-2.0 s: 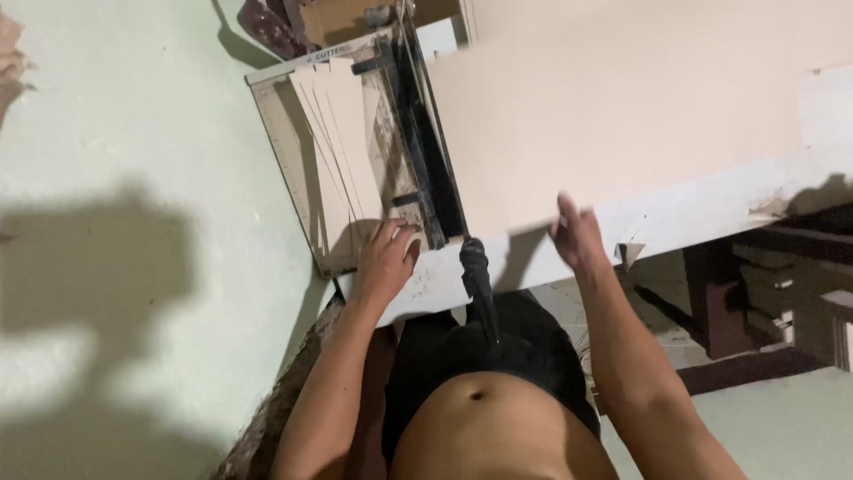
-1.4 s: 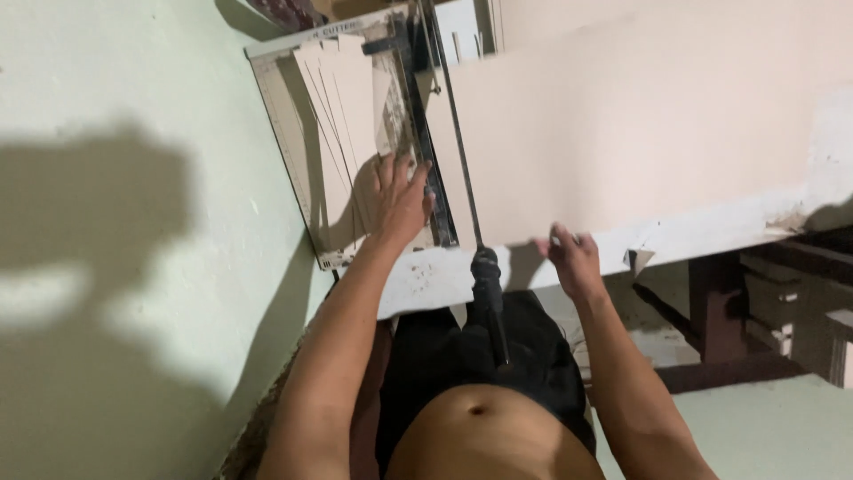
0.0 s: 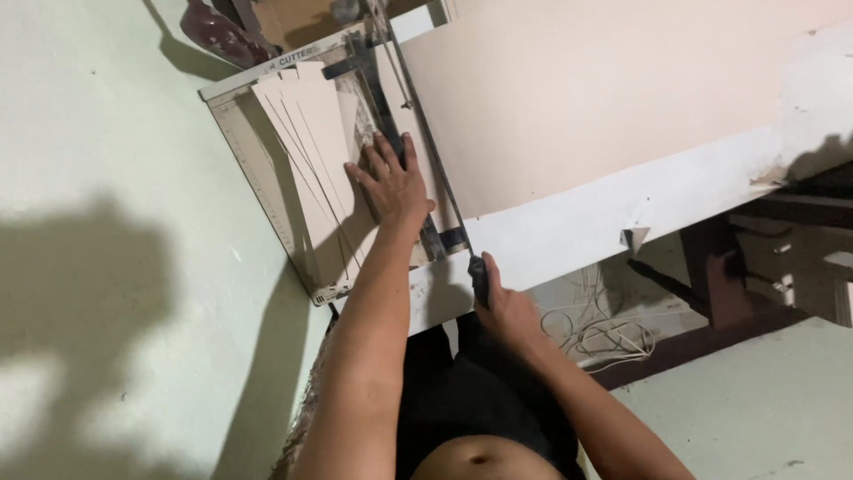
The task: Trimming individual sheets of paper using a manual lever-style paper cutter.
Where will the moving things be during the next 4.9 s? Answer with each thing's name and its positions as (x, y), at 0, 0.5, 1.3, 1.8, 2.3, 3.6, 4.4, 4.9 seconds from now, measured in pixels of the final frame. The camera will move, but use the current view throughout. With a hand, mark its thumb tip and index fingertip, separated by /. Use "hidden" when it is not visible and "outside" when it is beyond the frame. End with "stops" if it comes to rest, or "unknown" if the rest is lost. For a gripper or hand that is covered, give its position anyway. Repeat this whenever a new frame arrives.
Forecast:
black-handled cutter lever: (476, 264) (483, 279) (483, 279) (474, 264) (486, 279) (486, 279) (473, 264) (488, 277)
beige paper sheet: (586, 93) (602, 94) (578, 97) (583, 99) (593, 98) (557, 88) stops
black taped clamp bar: (403, 153) (417, 155) (402, 154) (403, 155) (427, 152) (400, 150) stops
beige paper strip: (404, 120) (378, 150) (343, 158) (343, 158) (343, 158) hidden hidden hidden
beige paper strip: hidden hidden hidden (417, 138) (407, 150) (336, 156) stops
left hand: (432, 211)/(408, 142) (422, 247)/(424, 248) (439, 210)/(410, 145) (437, 211)/(411, 143) (447, 246)/(447, 256) (442, 196)/(416, 144) (433, 205)/(409, 140) (457, 206)/(450, 216)
right hand: (478, 312)/(488, 259) (548, 192)/(569, 201) (516, 202)/(515, 226) (482, 297)/(484, 251) (547, 199)/(551, 203) (549, 189)/(551, 194) (476, 297)/(482, 250) (564, 191)/(570, 193)

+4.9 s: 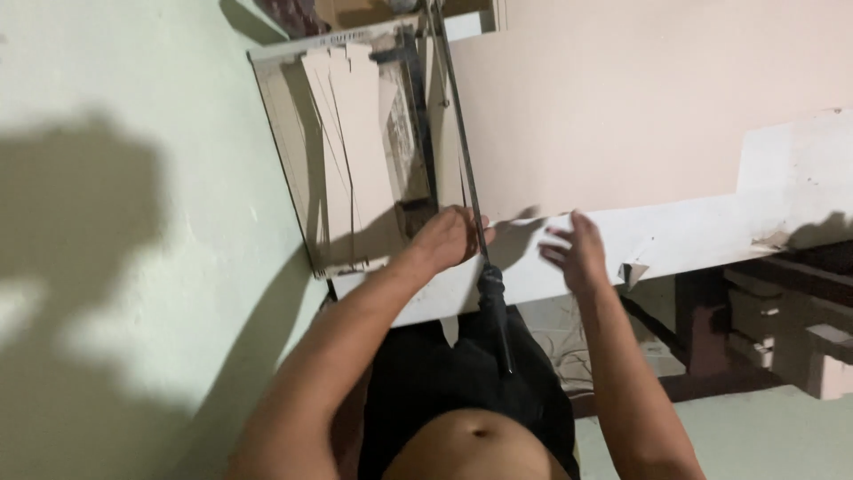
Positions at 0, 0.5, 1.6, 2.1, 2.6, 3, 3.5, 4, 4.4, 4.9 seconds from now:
black-handled cutter lever: (489, 279) (489, 279) (489, 279) (489, 279) (489, 279) (489, 279) (489, 279) (486, 262) (482, 267) (493, 281)
beige paper sheet: (593, 113) (609, 128) (629, 141) (632, 140) (608, 168) (579, 129) (581, 120) (598, 118) stops
black taped clamp bar: (425, 147) (462, 156) (448, 153) (448, 153) (448, 153) (430, 148) (433, 149) (435, 142) (431, 141) (451, 154)
beige paper strip: (446, 140) (442, 163) (377, 153) (376, 131) stops
beige paper strip: hidden hidden hidden hidden hidden hidden hidden (454, 126) (454, 126) (417, 159)
left hand: (472, 206)/(464, 215) (459, 283)/(457, 280) (407, 266)/(407, 258) (399, 188)/(356, 134) (379, 192)/(349, 142) (447, 202)/(444, 152) (450, 206)/(438, 139) (451, 205)/(442, 136) (451, 205)/(449, 143) (439, 256)/(433, 262)
right hand: (577, 211)/(582, 215) (607, 214)/(614, 228) (605, 213)/(609, 198) (579, 224)/(584, 237) (564, 251)/(571, 263) (538, 220)/(534, 232) (525, 212)/(523, 233) (479, 292)/(490, 251) (476, 301)/(492, 255) (484, 193)/(484, 176)

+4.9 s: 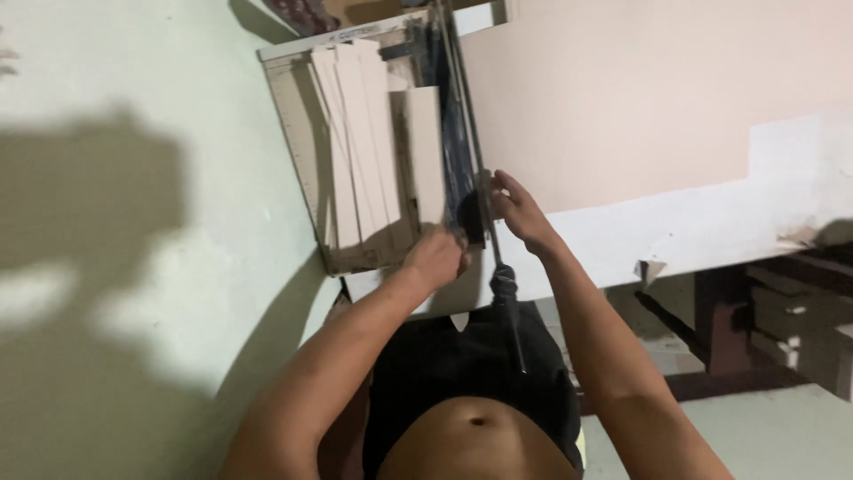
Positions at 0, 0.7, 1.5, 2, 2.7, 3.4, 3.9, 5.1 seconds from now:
black-handled cutter lever: (503, 280) (503, 280) (503, 280) (488, 269) (497, 287) (497, 287) (490, 282) (497, 285)
beige paper sheet: (606, 109) (610, 121) (581, 130) (590, 128) (590, 128) (581, 129) (571, 128) (570, 134)
black taped clamp bar: (457, 153) (457, 153) (439, 156) (439, 154) (444, 162) (438, 155) stops
beige paper strip: (425, 160) (384, 133) (379, 136) (379, 136) (379, 136) hidden hidden hidden
beige paper strip: hidden hidden hidden (454, 131) (464, 146) (380, 135) (380, 135) hidden
left hand: (449, 257)/(442, 263) (404, 236)/(407, 226) (465, 217)/(452, 145) (461, 218)/(451, 145) (474, 234)/(478, 225) (467, 208)/(456, 149) (457, 212)/(447, 146) (466, 210)/(455, 149)
right hand: (493, 195)/(493, 177) (575, 208)/(584, 222) (538, 213)/(534, 231) (485, 307)/(498, 263) (542, 271)/(540, 253) (549, 213)/(541, 222) (466, 326)/(503, 266) (549, 216)/(543, 225)

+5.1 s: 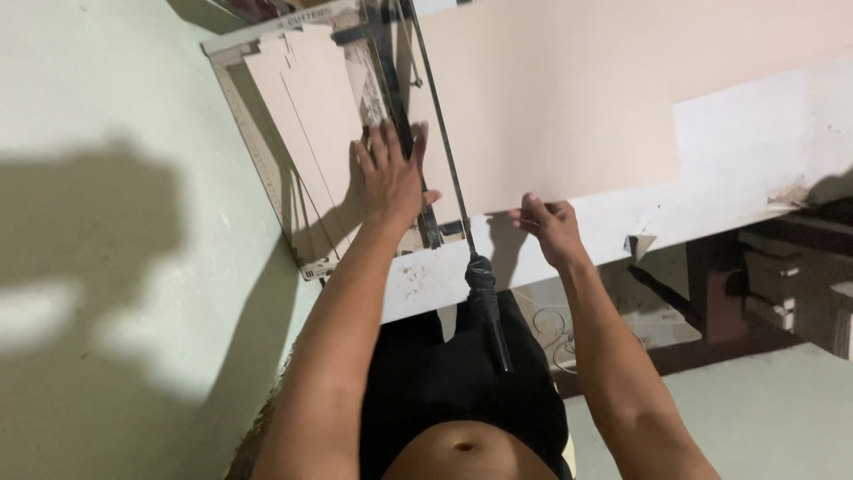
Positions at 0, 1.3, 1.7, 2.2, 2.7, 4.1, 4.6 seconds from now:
black-handled cutter lever: (478, 271) (478, 271) (478, 271) (473, 273) (478, 271) (466, 251) (479, 272)
beige paper sheet: (541, 107) (541, 92) (526, 113) (521, 99) stops
black taped clamp bar: (404, 133) (432, 142) (404, 139) (404, 134) (404, 131) (402, 132) (438, 142)
beige paper strip: hidden (397, 138) (316, 156) (316, 156) (316, 156) hidden hidden
beige paper strip: hidden hidden hidden hidden (421, 112) (335, 130) (335, 130)
left hand: (438, 198)/(420, 133) (425, 251)/(416, 258) (422, 199)/(419, 155) (432, 197)/(408, 134) (396, 154)/(426, 139) (434, 198)/(415, 128) (438, 232)/(427, 245)
right hand: (527, 197)/(522, 207) (563, 175)/(564, 189) (525, 202)/(523, 209) (452, 316)/(486, 250) (489, 307)/(503, 258) (471, 285)/(479, 241) (535, 187)/(545, 195)

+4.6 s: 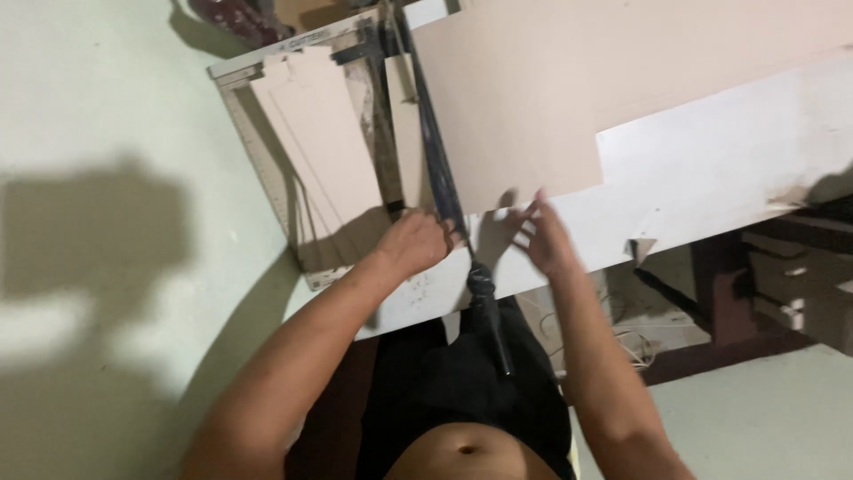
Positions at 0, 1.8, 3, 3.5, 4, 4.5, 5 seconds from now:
black-handled cutter lever: (480, 280) (480, 280) (469, 277) (469, 261) (479, 278) stops
beige paper sheet: (513, 107) (500, 112) (483, 118) (483, 118) (492, 114) (465, 125) (468, 120)
black taped clamp bar: (436, 153) (429, 153) (401, 143) (398, 140) (436, 149) (398, 143) (399, 142)
beige paper strip: (407, 136) (340, 148) hidden hidden hidden hidden hidden
beige paper strip: hidden (389, 144) (332, 145) hidden hidden hidden hidden
beige paper strip: hidden hidden hidden (422, 133) (405, 138) (337, 144) (337, 144)
left hand: (439, 241)/(428, 253) (440, 253)/(426, 260) (431, 204)/(409, 142) (433, 205)/(413, 138) (427, 239)/(424, 252) (429, 201)/(420, 155) (434, 208)/(408, 149)
right hand: (532, 194)/(543, 202) (557, 175)/(589, 145) (448, 320)/(481, 257) (475, 296)/(479, 251) (533, 182)/(566, 146) (522, 190)/(530, 161) (468, 298)/(496, 232)

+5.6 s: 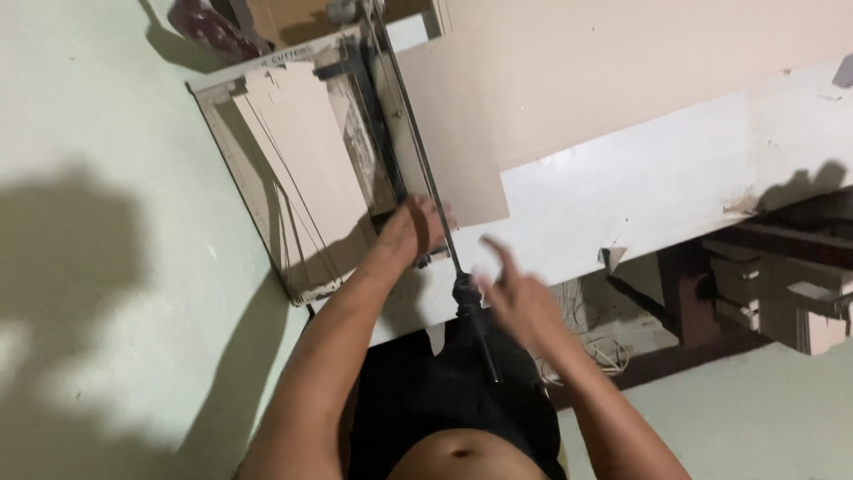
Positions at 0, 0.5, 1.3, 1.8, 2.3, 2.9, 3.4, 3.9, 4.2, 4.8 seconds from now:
beige paper sheet: (456, 131) (467, 150) (430, 134) (432, 129) (432, 129) (433, 135) (434, 135) (449, 95) (422, 163) (410, 138)
black taped clamp bar: (389, 157) (389, 157) (376, 152) (382, 149) (387, 167) (387, 167) (387, 167) (387, 167) (387, 167) (368, 157)
beige paper strip: (405, 140) (336, 147) stops
beige paper strip: hidden hidden hidden hidden (397, 128) (356, 183) (344, 163) (350, 160) (341, 147) (341, 147)
left hand: (438, 223)/(435, 199) (376, 234)/(390, 221) (421, 215)/(400, 150) (415, 216)/(395, 151) (413, 201)/(404, 165) (362, 289)/(359, 289) (341, 277)/(343, 282) (343, 279)/(349, 288) (377, 251)/(380, 257) (398, 198)/(394, 182)
right hand: (476, 272)/(490, 235) (511, 222)/(512, 196) (490, 202)/(486, 178) (438, 316)/(463, 260) (456, 291)/(477, 248) (454, 208)/(481, 196) (451, 211)/(483, 196) (491, 180)/(492, 174) (462, 219)/(460, 208) (441, 186)/(445, 159)

